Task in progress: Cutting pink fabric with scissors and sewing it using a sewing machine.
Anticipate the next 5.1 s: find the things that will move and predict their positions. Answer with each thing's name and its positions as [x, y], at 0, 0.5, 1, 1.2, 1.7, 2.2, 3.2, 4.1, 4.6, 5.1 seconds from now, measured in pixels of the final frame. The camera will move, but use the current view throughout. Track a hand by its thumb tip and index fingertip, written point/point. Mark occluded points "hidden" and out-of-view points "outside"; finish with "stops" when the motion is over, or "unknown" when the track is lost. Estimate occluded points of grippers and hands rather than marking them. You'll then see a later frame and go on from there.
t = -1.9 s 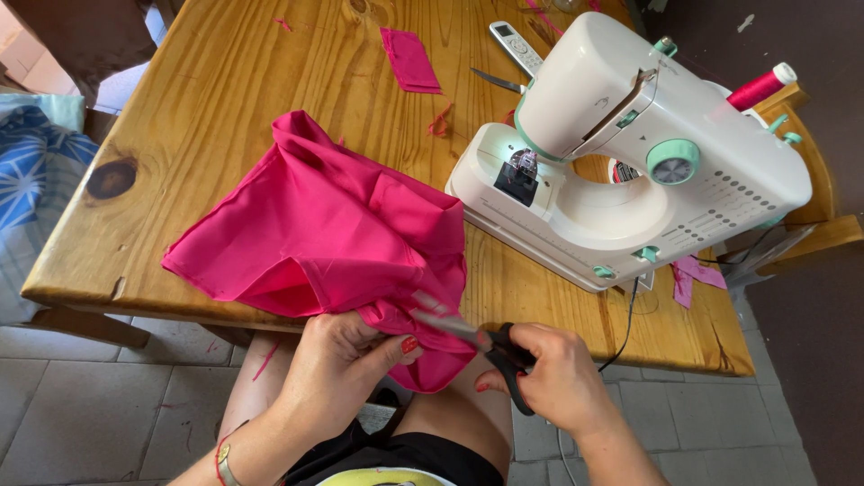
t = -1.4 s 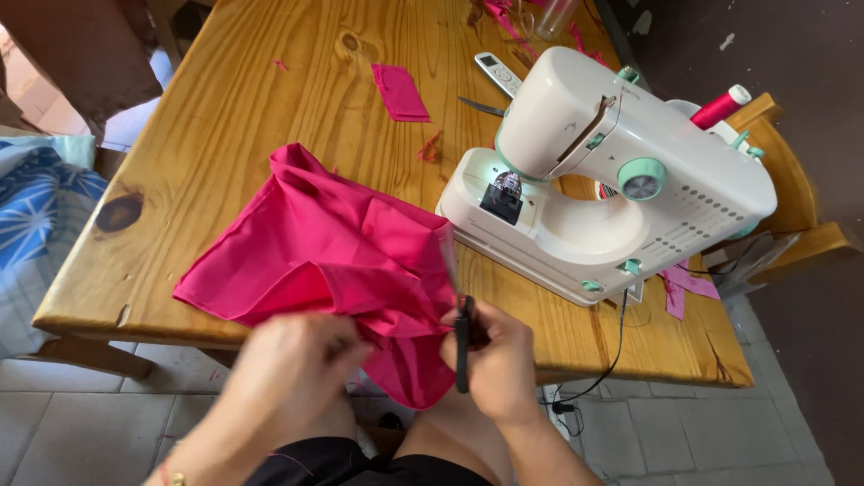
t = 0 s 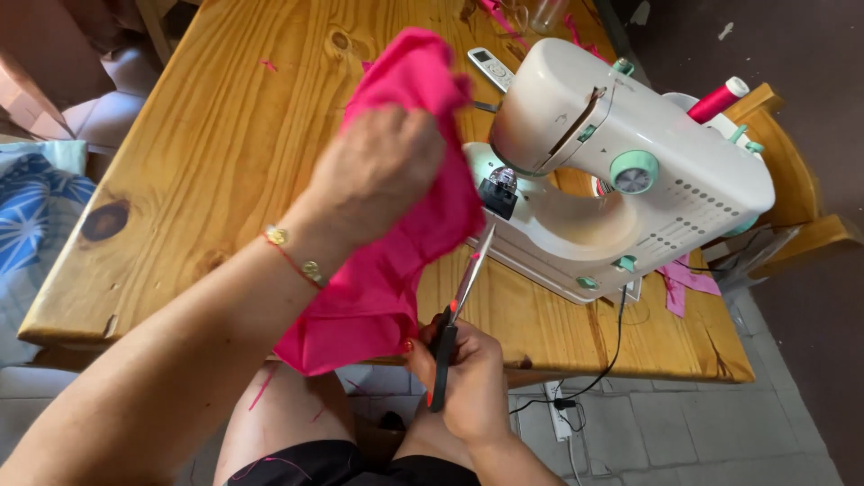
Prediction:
pink fabric shorts: [391, 229] [385, 243] [387, 254] stops
black and red scissors: [452, 311] [450, 341] [429, 364] [410, 379] [466, 363] [466, 359] [471, 361] [455, 363] stops
left hand: [410, 137]/[415, 149] [392, 368]/[405, 374] [395, 348]/[394, 360] [389, 348]/[397, 363] [390, 362]/[403, 374] [391, 372]/[404, 383] [369, 370]/[375, 376] [378, 373]/[386, 392] [384, 378]/[387, 396] [370, 376]/[382, 391]
right hand: [406, 342]/[423, 356] [412, 362]/[427, 376] [391, 392]/[398, 386] [387, 418]/[418, 399] [474, 401]/[524, 373] [532, 372]/[532, 364] [503, 377]/[524, 375] [468, 390]/[511, 366] [475, 385]/[516, 372] [475, 389]/[519, 370]

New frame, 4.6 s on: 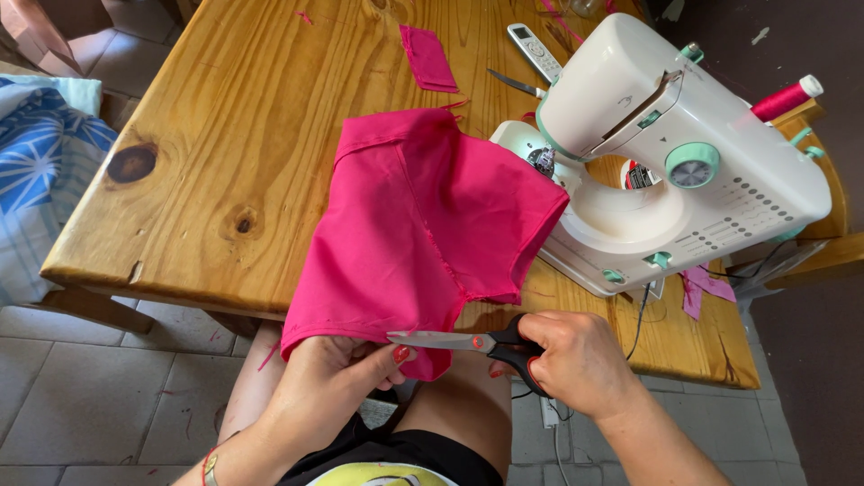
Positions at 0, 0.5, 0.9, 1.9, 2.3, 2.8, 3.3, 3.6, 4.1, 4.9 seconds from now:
left hand: [405, 349]/[406, 367] [391, 345]/[401, 362] [396, 346]/[407, 362] [407, 354]/[416, 368] [382, 340]/[385, 349] [403, 345]/[400, 356] [407, 348]/[409, 349] [403, 353]/[412, 358] [418, 345]/[429, 346] [397, 342]/[411, 356]
right hand: [491, 364]/[534, 355] [490, 369]/[538, 354] [482, 368]/[529, 348] [482, 363]/[532, 350] [486, 371]/[541, 357] [485, 380]/[534, 359] [480, 377]/[533, 354] [479, 369]/[532, 352] [512, 347]/[536, 352] [477, 376]/[534, 355]

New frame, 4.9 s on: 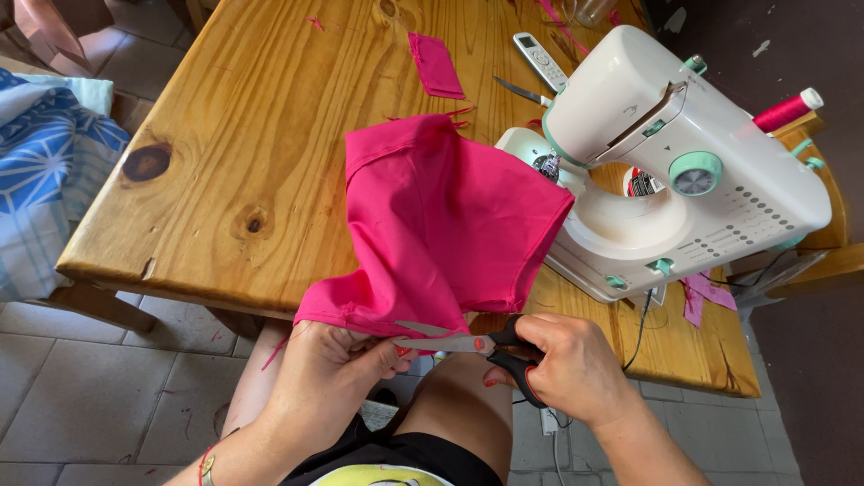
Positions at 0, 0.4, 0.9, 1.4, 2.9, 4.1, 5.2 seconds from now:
pink fabric shorts: [429, 232] [429, 233] [429, 232] [430, 227] [406, 229] stops
left hand: [402, 342]/[416, 356] [414, 339]/[411, 363] [423, 339]/[415, 366] [370, 321]/[371, 296] [396, 329]/[409, 306] [397, 330]/[402, 297] [409, 332]/[423, 317]
right hand: [480, 379]/[537, 358] [482, 373]/[541, 357] [477, 369]/[535, 353] [484, 365]/[539, 356] [473, 348]/[529, 341] [478, 357]/[538, 342] [470, 350]/[531, 342]

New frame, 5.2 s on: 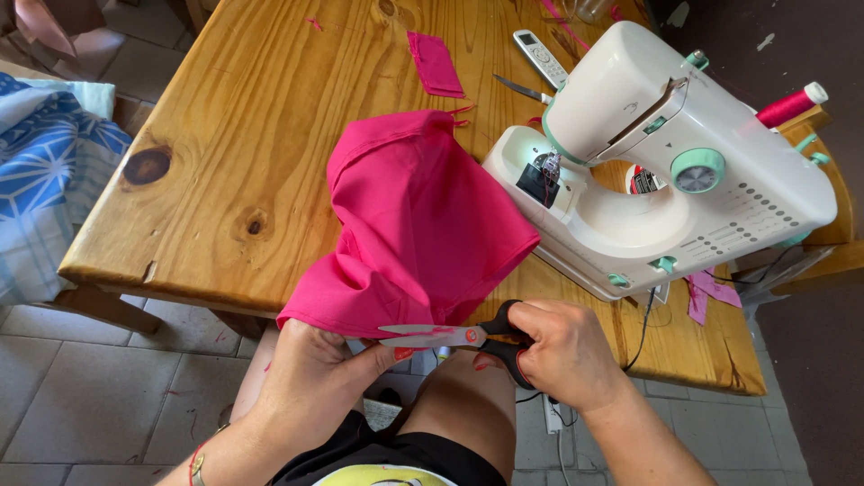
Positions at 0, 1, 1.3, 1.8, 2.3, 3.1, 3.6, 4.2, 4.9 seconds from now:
pink fabric shorts: [408, 232] [380, 219] [378, 223] [361, 224] [351, 225] [338, 17] [348, 120] [296, 135] [308, 236]
black and red scissors: [473, 336] [556, 339] [574, 350] [691, 391] [697, 331] [702, 314] [695, 326] stops
left hand: [412, 336]/[425, 320] [212, 239]/[199, 181] [347, 283]/[305, 307] unknown
right hand: [474, 352]/[535, 344] [535, 363]/[543, 336] [549, 381]/[576, 385] [686, 438]/[695, 424] [715, 376]/[725, 372] [709, 350]/[722, 337] [471, 284]/[474, 259] [410, 226]/[397, 214] [403, 232]/[382, 228]

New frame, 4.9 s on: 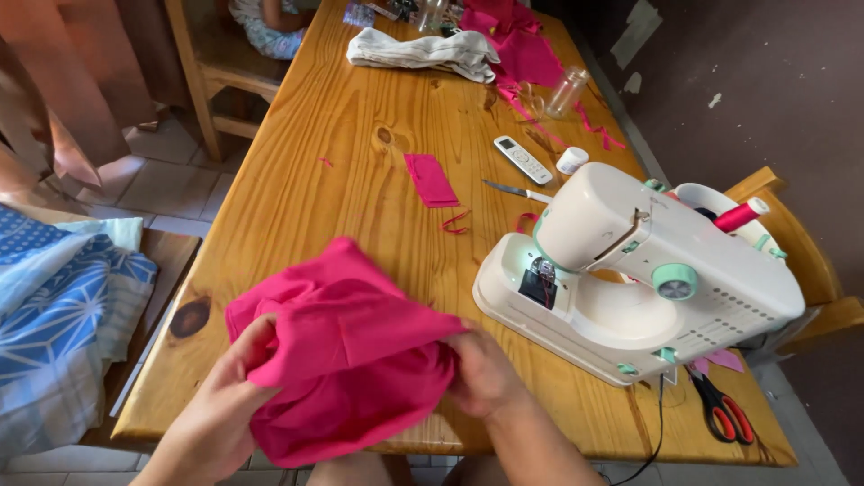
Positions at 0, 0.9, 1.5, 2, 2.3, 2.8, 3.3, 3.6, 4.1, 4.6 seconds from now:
pink fabric shorts: [344, 351] [362, 377] [357, 323] [358, 204] [361, 248] [353, 288] [353, 292] [352, 296] [352, 285] [344, 251]
left hand: [294, 357]/[297, 322] [281, 352]/[240, 370] [204, 266]/[207, 291] [226, 186]/[203, 186] [279, 404]/[269, 353] [321, 347]/[303, 281] [268, 409]/[301, 345] [257, 398]/[284, 365] [237, 293]/[240, 270] [185, 168]/[202, 178]
right hand: [429, 336]/[409, 334] [457, 322]/[434, 328] [557, 257]/[541, 279] [516, 224]/[526, 217] [468, 367]/[487, 343] [419, 363]/[429, 308] [476, 389]/[443, 348] [492, 383]/[449, 355] [473, 318]/[476, 299] [513, 212]/[507, 203]

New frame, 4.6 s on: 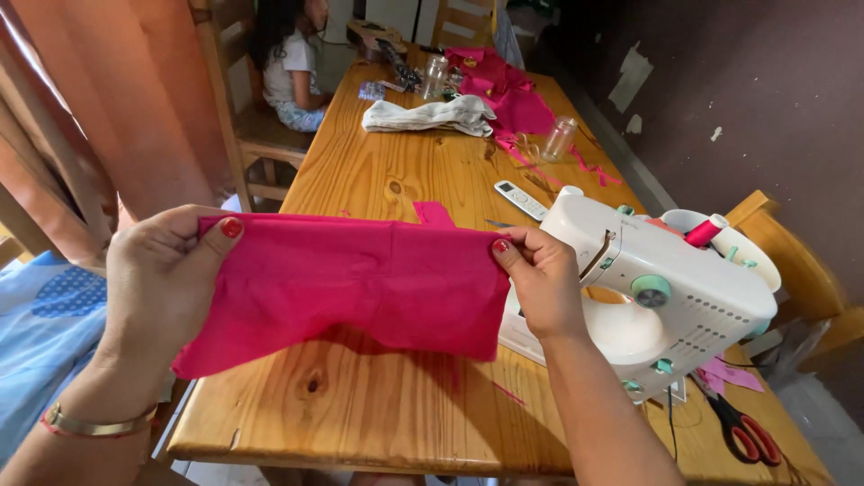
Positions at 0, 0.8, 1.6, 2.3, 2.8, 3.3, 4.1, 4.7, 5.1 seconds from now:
pink fabric shorts: [351, 283] [372, 266] [363, 318] [361, 332] [376, 214] [373, 134] [388, 193] stops
white and mint sewing machine: [632, 290] [632, 290] [632, 290] [632, 290] [632, 290] [632, 290] [622, 289] [581, 315] [514, 320]
left hand: [228, 223]/[240, 230] [239, 323]/[265, 311] [362, 302]/[336, 261] [367, 266]/[369, 258] [394, 103]/[384, 70] [389, 212]/[400, 189] [513, 274]/[520, 259] [464, 342]/[453, 305] [399, 430]/[425, 412]
right hand: [495, 244]/[489, 237] [494, 329]/[484, 323] [384, 301]/[407, 270] [414, 371]/[416, 345] [491, 401]/[493, 383] [488, 414]/[482, 396] [661, 360]/[716, 331] [630, 372]/[683, 325] [619, 399]/[668, 347]

